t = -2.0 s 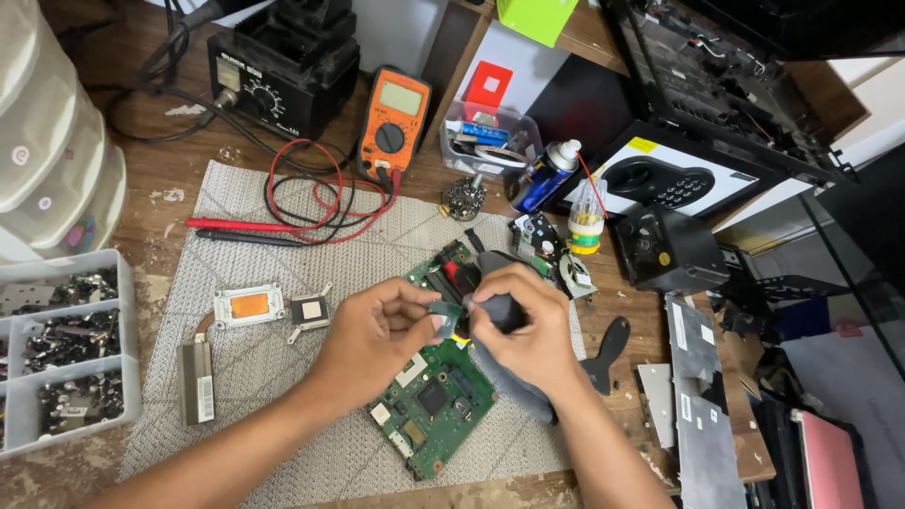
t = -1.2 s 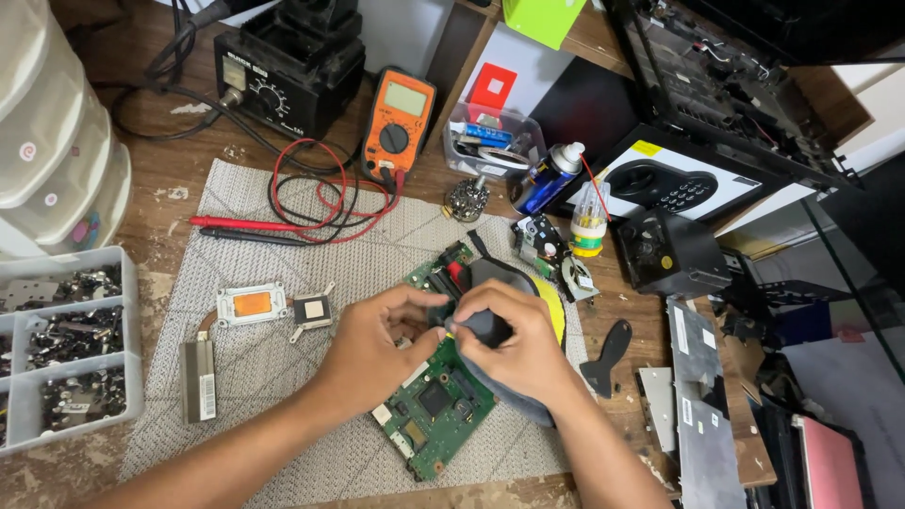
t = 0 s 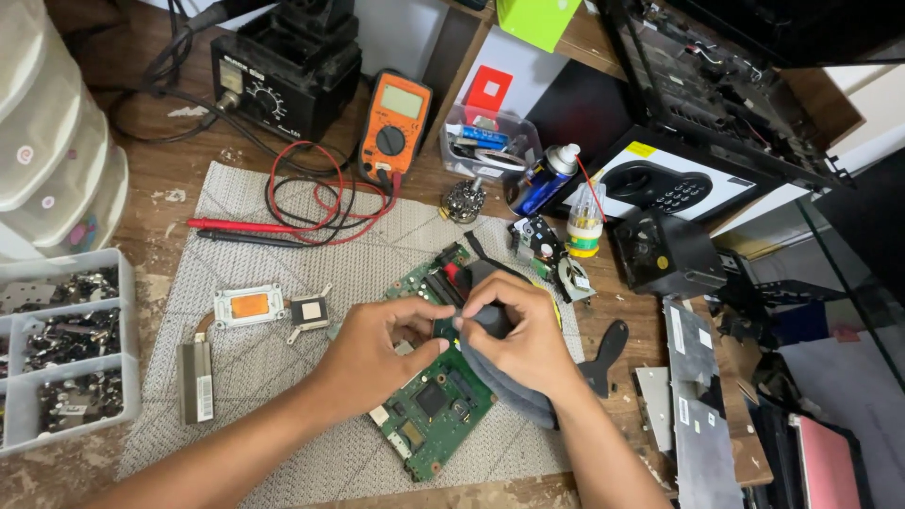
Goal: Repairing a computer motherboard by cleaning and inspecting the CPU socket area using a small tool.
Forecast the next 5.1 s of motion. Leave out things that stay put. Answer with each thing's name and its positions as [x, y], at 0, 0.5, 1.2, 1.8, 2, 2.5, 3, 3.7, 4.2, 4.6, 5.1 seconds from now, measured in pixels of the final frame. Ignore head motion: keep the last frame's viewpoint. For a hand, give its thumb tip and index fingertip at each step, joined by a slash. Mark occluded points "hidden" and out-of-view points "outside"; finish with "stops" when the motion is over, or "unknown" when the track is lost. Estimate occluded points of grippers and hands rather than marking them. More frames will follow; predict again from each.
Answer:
small square green CPU chip: [445, 328] [445, 325] [443, 323] [434, 313] [435, 311] [442, 329] [444, 330] [448, 335] [443, 325] [448, 332] [449, 329]
left hand: [442, 344]/[455, 311] [440, 343]/[451, 309] [443, 340]/[448, 308] [422, 326]/[440, 297] [421, 330]/[428, 287] [443, 348]/[451, 324] [445, 346]/[453, 322] [448, 354]/[456, 332] [435, 341]/[440, 314] [451, 353]/[449, 331] [451, 354]/[452, 327]
right hand: [457, 323]/[464, 318] [456, 334]/[460, 328] [458, 343]/[459, 335] [470, 343]/[469, 325] [478, 327]/[476, 317] [458, 328]/[470, 326] [456, 328]/[477, 334] [462, 321]/[473, 328] [481, 317]/[490, 314] [461, 321]/[484, 329] [457, 333]/[477, 337]

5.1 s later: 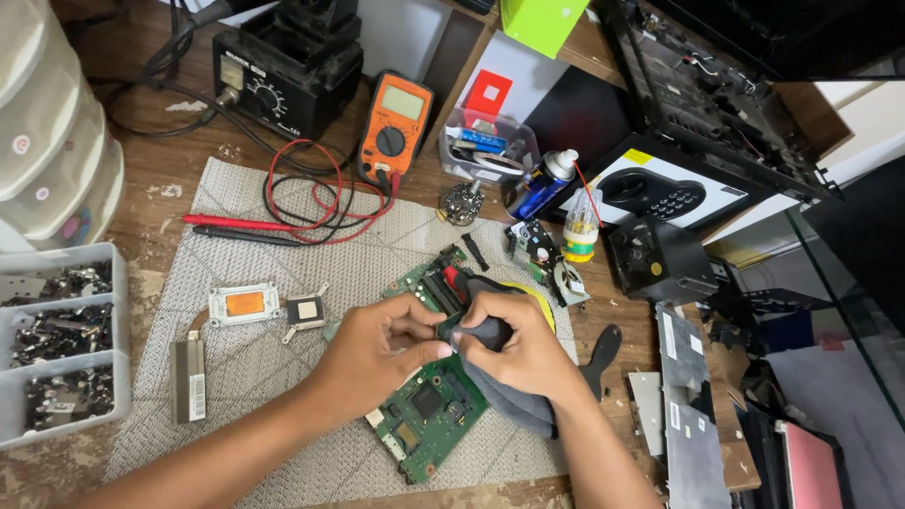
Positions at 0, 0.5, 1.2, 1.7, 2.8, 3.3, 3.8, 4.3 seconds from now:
left hand: [448, 355]/[449, 329] [447, 359]/[445, 336] [447, 352]/[444, 337] [446, 357]/[448, 331] [436, 329]/[445, 300] [434, 340]/[443, 310] stops
right hand: [454, 334]/[474, 339] [454, 329]/[474, 338] [451, 333]/[471, 340] [452, 334]/[469, 341] [460, 336]/[469, 326] [452, 335]/[460, 321] [456, 327]/[466, 318] [458, 323]/[467, 316]

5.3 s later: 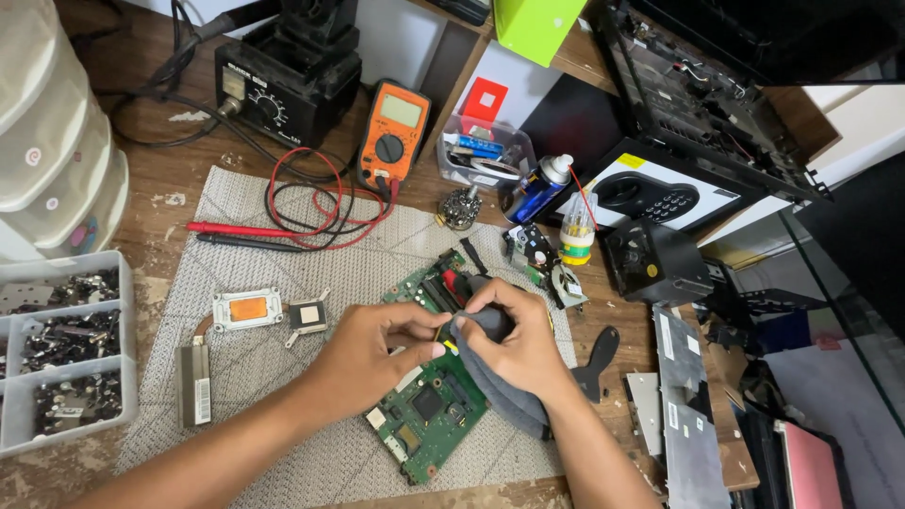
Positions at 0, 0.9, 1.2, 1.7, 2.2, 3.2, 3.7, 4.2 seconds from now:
small square green CPU chip: [444, 332] [435, 303] [443, 311] [453, 325] [446, 338] [447, 344] [445, 344] [441, 337]
left hand: [435, 347]/[445, 327] [427, 322]/[430, 286] [436, 328]/[434, 293] [452, 352]/[446, 300] [456, 371]/[464, 322] [457, 378]/[461, 345] [459, 377]/[463, 341] [456, 374]/[466, 330]
right hand: [462, 323]/[468, 316] [471, 317]/[475, 310] [492, 311]/[503, 309] [489, 324]/[499, 327] [467, 326]/[477, 326] [451, 343]/[456, 337] [454, 323]/[458, 322] [458, 318]/[465, 317]

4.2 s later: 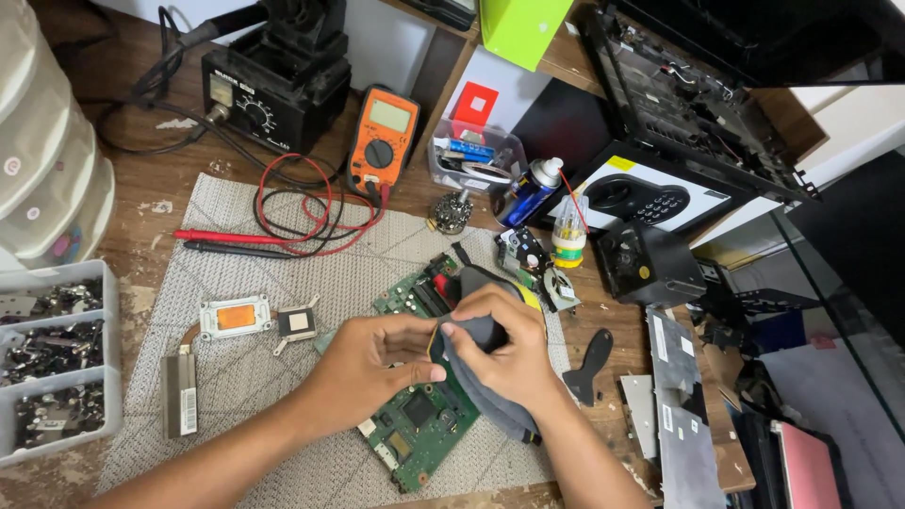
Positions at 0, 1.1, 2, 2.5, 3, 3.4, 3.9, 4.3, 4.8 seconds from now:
small square green CPU chip: [431, 344] [432, 348] [425, 328] [425, 337] [433, 350] [432, 348] [421, 328] [426, 344] [423, 340]
left hand: [446, 380]/[456, 336] [443, 382]/[455, 336] [439, 363]/[440, 311] [438, 372]/[435, 322] [441, 389]/[441, 348] [441, 388]/[441, 346] [439, 363]/[434, 314] [439, 377]/[431, 330] [438, 376]/[433, 329]
right hand: [448, 324]/[455, 323] [444, 329]/[456, 331] [435, 342]/[442, 340] [434, 348]/[444, 345] [441, 355]/[454, 353] stops

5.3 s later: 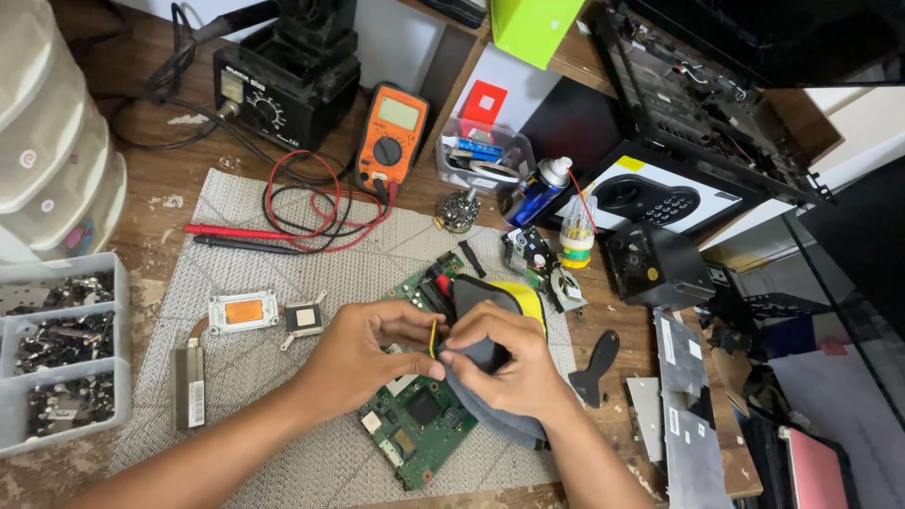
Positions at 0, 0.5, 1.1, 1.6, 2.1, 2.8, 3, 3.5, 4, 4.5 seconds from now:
small square green CPU chip: [434, 338] [442, 359] [439, 350] [433, 330] [433, 329] [437, 334] [436, 326] [433, 322] [430, 332] [430, 337]
left hand: [445, 376]/[446, 329] [452, 395]/[454, 363] [449, 386]/[460, 341] [443, 363]/[448, 318] [443, 360]/[444, 320] [446, 366]/[456, 320] [442, 354]/[450, 308] [445, 353]/[446, 306] [447, 367]/[439, 318] [444, 370]/[425, 337]
right hand: [442, 352]/[451, 352] [448, 340]/[455, 340] [447, 345]/[457, 344] [447, 336]/[454, 333] [447, 335]/[453, 332] [453, 327]/[459, 328] [451, 326]/[459, 327] [448, 327]/[456, 326] [441, 344]/[449, 341] [443, 355]/[452, 354]

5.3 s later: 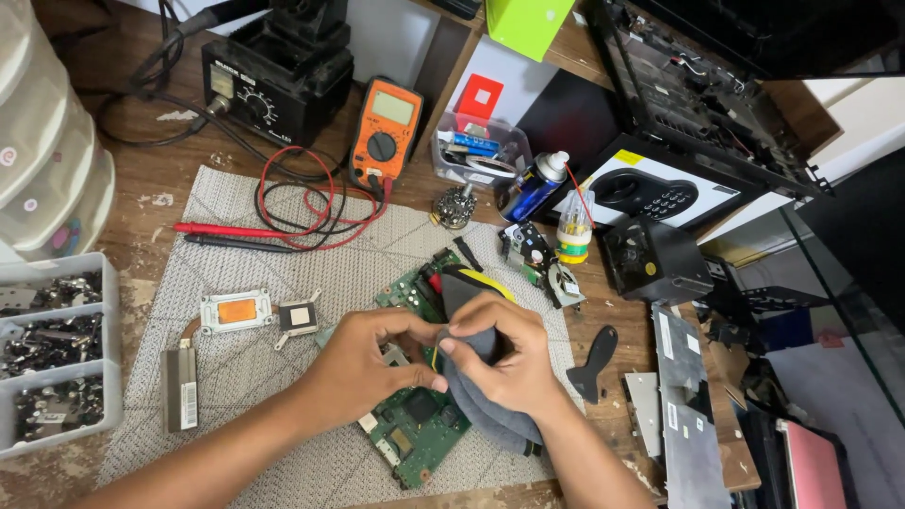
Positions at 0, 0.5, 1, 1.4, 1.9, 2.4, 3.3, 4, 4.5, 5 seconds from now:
small square green CPU chip: [436, 355] [434, 352] [435, 344] [436, 342] [429, 331] [428, 333] [428, 325] [424, 326] [427, 329] [436, 345]
left hand: [450, 388]/[454, 346] [448, 388]/[449, 350] [444, 376]/[454, 326] [446, 376]/[451, 335] [441, 363]/[438, 321] [441, 368]/[434, 328] [440, 359]/[436, 312] [442, 361]/[430, 312] [444, 364]/[434, 322] [448, 379]/[441, 345]

